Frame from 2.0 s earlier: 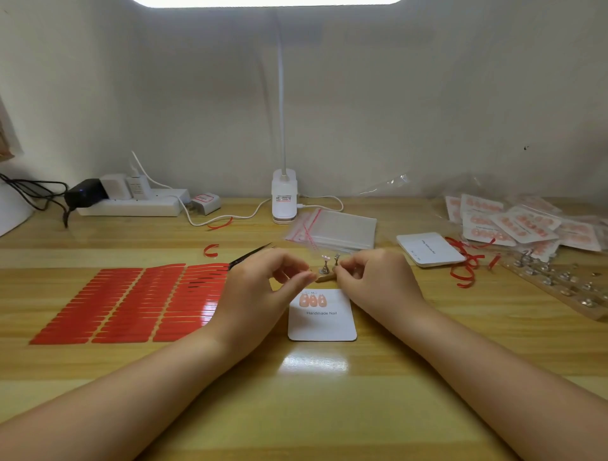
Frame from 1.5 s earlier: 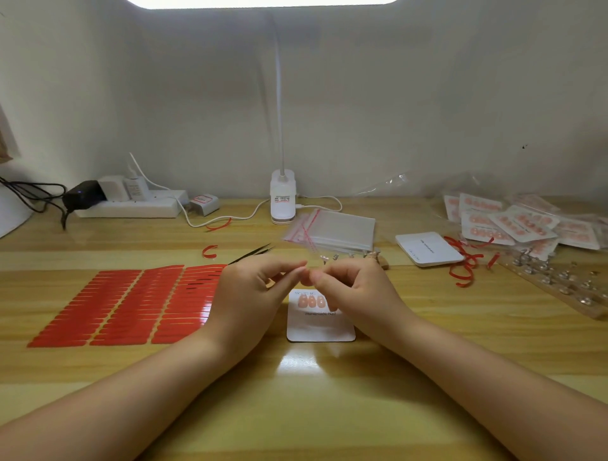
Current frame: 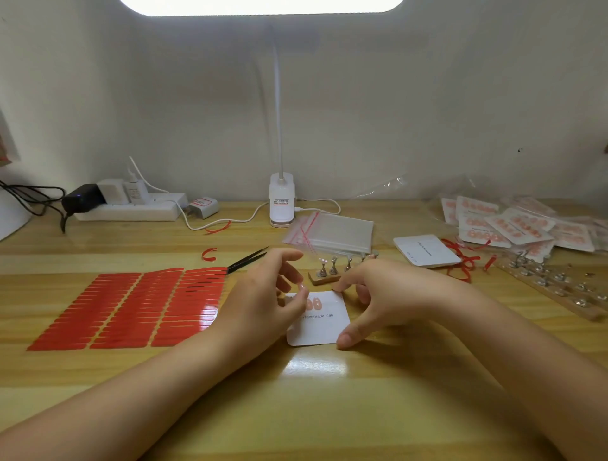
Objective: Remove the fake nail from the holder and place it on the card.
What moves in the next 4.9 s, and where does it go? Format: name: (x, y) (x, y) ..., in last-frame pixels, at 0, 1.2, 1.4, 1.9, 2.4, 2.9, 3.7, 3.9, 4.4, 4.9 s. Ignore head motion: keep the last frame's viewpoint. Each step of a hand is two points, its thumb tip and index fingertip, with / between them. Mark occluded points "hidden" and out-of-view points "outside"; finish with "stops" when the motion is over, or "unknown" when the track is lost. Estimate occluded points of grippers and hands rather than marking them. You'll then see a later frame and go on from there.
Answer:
white nail display card: (317, 318) (293, 252) (292, 254) (290, 256) (289, 255) (295, 248) (298, 270) (295, 270) (296, 265) (297, 264)
pink fake nail: (301, 287) (271, 224) (289, 227) (298, 237) (301, 237) (309, 232) (307, 256) (306, 254) (306, 249) (310, 245)
left hand: (309, 287)/(306, 252) (279, 228)/(255, 198) (295, 231)/(283, 200) (302, 241)/(292, 203) (298, 242)/(287, 192) (287, 228)/(256, 192) (306, 255)/(300, 216) (296, 245)/(292, 205) stops
right hand: (333, 346)/(326, 285) (320, 246)/(310, 239) (320, 247)/(310, 237) (315, 245)/(304, 234) (315, 240)/(305, 228) (324, 240)/(315, 229) (314, 253)/(295, 255) (311, 252)/(294, 250) (314, 248)/(297, 249) (316, 246)/(298, 244)

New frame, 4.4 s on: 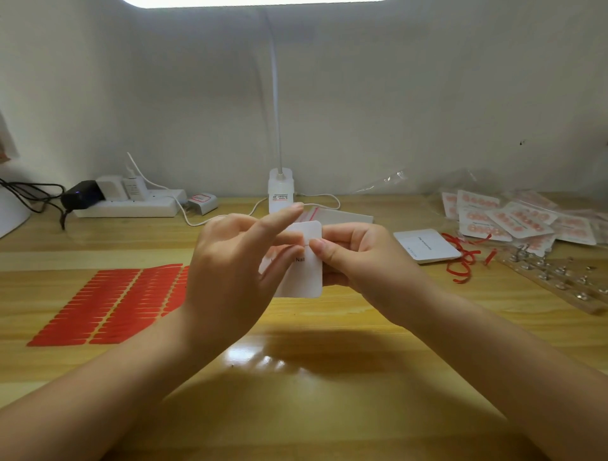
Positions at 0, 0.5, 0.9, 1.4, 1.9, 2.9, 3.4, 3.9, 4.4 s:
white nail display card: (294, 259) (294, 258) (297, 253) (306, 269) (305, 269) (318, 322) stops
pink fake nail: (303, 243) (307, 239) (310, 236) (313, 252) (313, 253) (325, 305) stops
small pink fake nail: hidden hidden hidden hidden hidden (322, 255) (331, 256) (313, 266) (309, 264)
left hand: (299, 241)/(294, 199) (296, 241)/(292, 196) (301, 250)/(274, 188) (311, 267)/(288, 199) (310, 268)/(281, 202) (328, 316)/(308, 242) (332, 322)/(315, 243) (311, 275)/(304, 230) (306, 269)/(304, 232)
right hand: (312, 242)/(294, 243) (314, 240)/(296, 238) (323, 234)/(302, 236) (316, 249)/(310, 246) (318, 250)/(309, 248) (327, 264)/(327, 266) (328, 259)/(328, 262) (314, 272)/(313, 273) (310, 272)/(307, 270)

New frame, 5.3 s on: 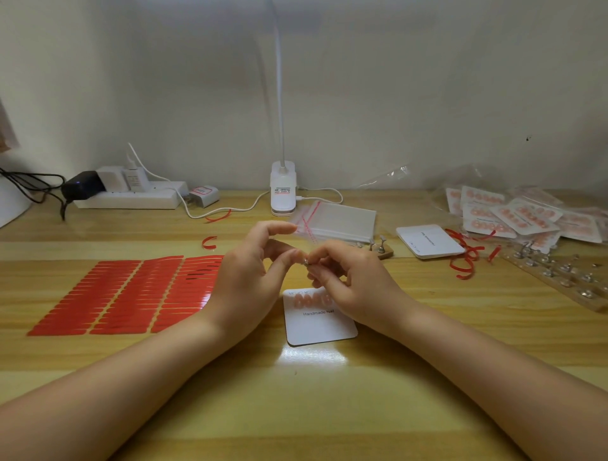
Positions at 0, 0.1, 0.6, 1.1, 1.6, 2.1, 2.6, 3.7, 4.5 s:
small pink fake nail: (302, 258) (300, 256) (295, 249) hidden hidden hidden (300, 264) (314, 262) (311, 257)
metal nail stand peg: (307, 262) (306, 262) (307, 263) (306, 272) (333, 242) (329, 255) hidden hidden hidden
left hand: (299, 252)/(295, 226) (298, 249)/(296, 224) (298, 243)/(289, 225) (273, 238)/(259, 224) (277, 240)/(274, 229) (288, 248)/(288, 237) (301, 258)/(288, 245) (314, 269)/(311, 244) (307, 259)/(301, 236)
right hand: (312, 267)/(306, 264) (311, 266)/(305, 264) (311, 268)/(308, 270) (308, 274)/(306, 275) (330, 249)/(331, 248) (323, 254)/(329, 265) (300, 267)/(299, 261) (319, 261)/(324, 276) (314, 259)/(313, 270)

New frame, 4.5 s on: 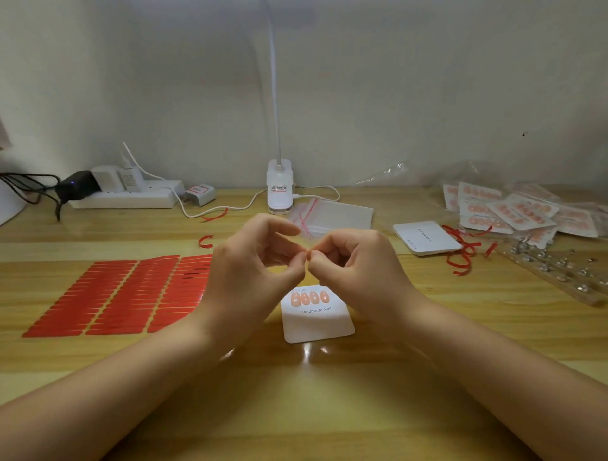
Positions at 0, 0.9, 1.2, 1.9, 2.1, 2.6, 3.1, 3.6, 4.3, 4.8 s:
white nail display card: (316, 314) (316, 314) (316, 314) (316, 314) (316, 314) (316, 314) (316, 314) (316, 314) (319, 303) (303, 251)
pink fake nail: (324, 297) (324, 297) (324, 297) (324, 297) (324, 297) (324, 297) (324, 297) (324, 297) (330, 286) (314, 237)
small pink fake nail: (308, 255) (305, 245) (288, 226) (294, 228) (294, 230) hidden hidden hidden hidden hidden
left hand: (304, 257)/(297, 233) (300, 250)/(289, 230) (282, 230)/(269, 213) (290, 234)/(276, 218) (292, 236)/(278, 221) (286, 244)/(301, 233) (299, 252)/(300, 247) (299, 266)/(303, 255) (292, 257)/(295, 250) (278, 229)/(279, 224)
right hand: (310, 256)/(309, 267) (315, 249)/(309, 258) (324, 216)/(314, 222) (319, 239)/(319, 247) (326, 237)/(322, 242) (350, 218)/(367, 243) (334, 247)/(347, 250) (321, 345)/(313, 279) (324, 335)/(326, 270) (303, 282)/(323, 191)

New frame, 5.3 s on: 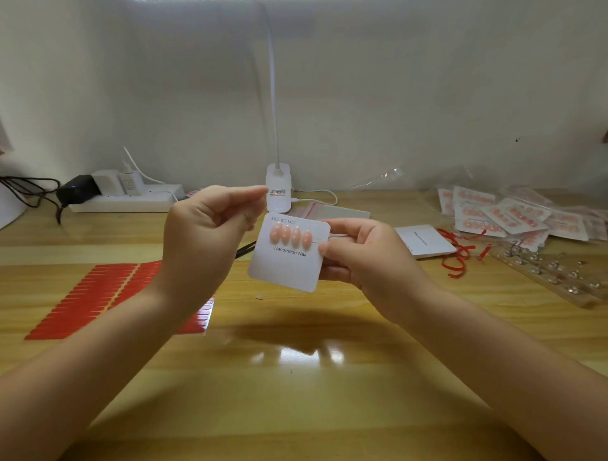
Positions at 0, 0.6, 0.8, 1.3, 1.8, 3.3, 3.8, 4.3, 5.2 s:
white nail display card: (289, 252) (282, 248) (280, 248) (284, 240) (282, 246) (297, 243) (298, 254) (303, 261) (305, 276)
pink fake nail: (307, 239) (291, 232) hidden hidden hidden (311, 229) (311, 241) (317, 247) (316, 262)
small pink fake nail: hidden (289, 211) (294, 216) (303, 223) (300, 225) (322, 231) (322, 242) (327, 246) (325, 260)
left hand: (259, 202)/(263, 180) (287, 214)/(286, 196) (285, 216)/(286, 209) (290, 220)/(294, 214) (290, 225)/(290, 205) (287, 232)/(273, 201) (288, 241)/(276, 215) (294, 247)/(282, 222) (288, 257)/(278, 244)
right hand: (320, 251)/(304, 230) (304, 238)/(294, 219) (301, 237)/(286, 218) (310, 229)/(293, 208) (306, 235)/(290, 216) (346, 223)/(337, 226) (347, 222)/(352, 249) (325, 241)/(323, 254) (320, 258)/(317, 262)

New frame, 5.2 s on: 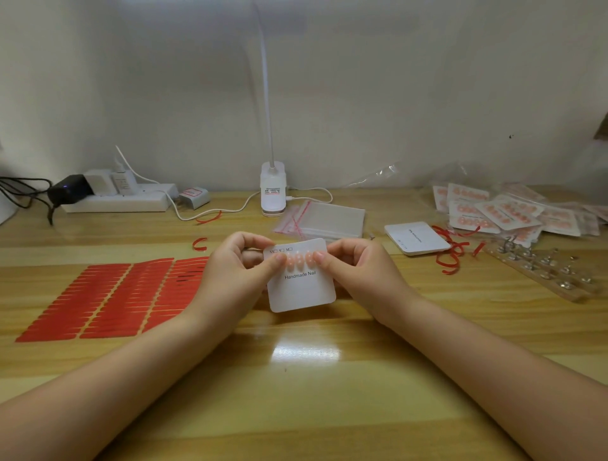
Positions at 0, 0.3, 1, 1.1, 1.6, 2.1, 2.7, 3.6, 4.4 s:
white nail display card: (299, 275) (299, 279) (293, 290) (293, 292) (305, 298) (305, 298) (305, 298) (305, 298) (329, 288)
pink fake nail: (311, 260) (311, 264) (305, 277) (305, 277) (304, 292) hidden hidden hidden hidden
small pink fake nail: (319, 259) (320, 264) (314, 278) (315, 278) (311, 290) hidden hidden hidden hidden
metal nail stand peg: (333, 253) (333, 253) (333, 253) (333, 253) (334, 254) (326, 247) (489, 253) (502, 254) hidden
metal nail stand peg: hidden hidden (319, 254) (319, 254) (319, 257) (312, 248) (473, 249) (487, 247) (489, 246)
wooden nail holder base: (335, 263) (335, 263) (335, 263) (335, 263) (352, 258) (348, 258) (510, 273) (526, 275) (527, 277)
left hand: (282, 255)/(272, 242) (285, 256)/(267, 225) (292, 264)/(284, 237) (291, 267)/(283, 240) (303, 286)/(317, 255) (313, 305)/(318, 247) (319, 314)/(321, 250) (319, 316)/(324, 257) (325, 286)/(322, 254)
right hand: (314, 256)/(312, 260) (316, 250)/(311, 265) (307, 257)/(325, 283) (330, 234)/(346, 264) (370, 255)/(368, 238) (366, 262)/(385, 253) (524, 292)/(561, 294) (525, 296)/(596, 311) (331, 271)/(330, 265)

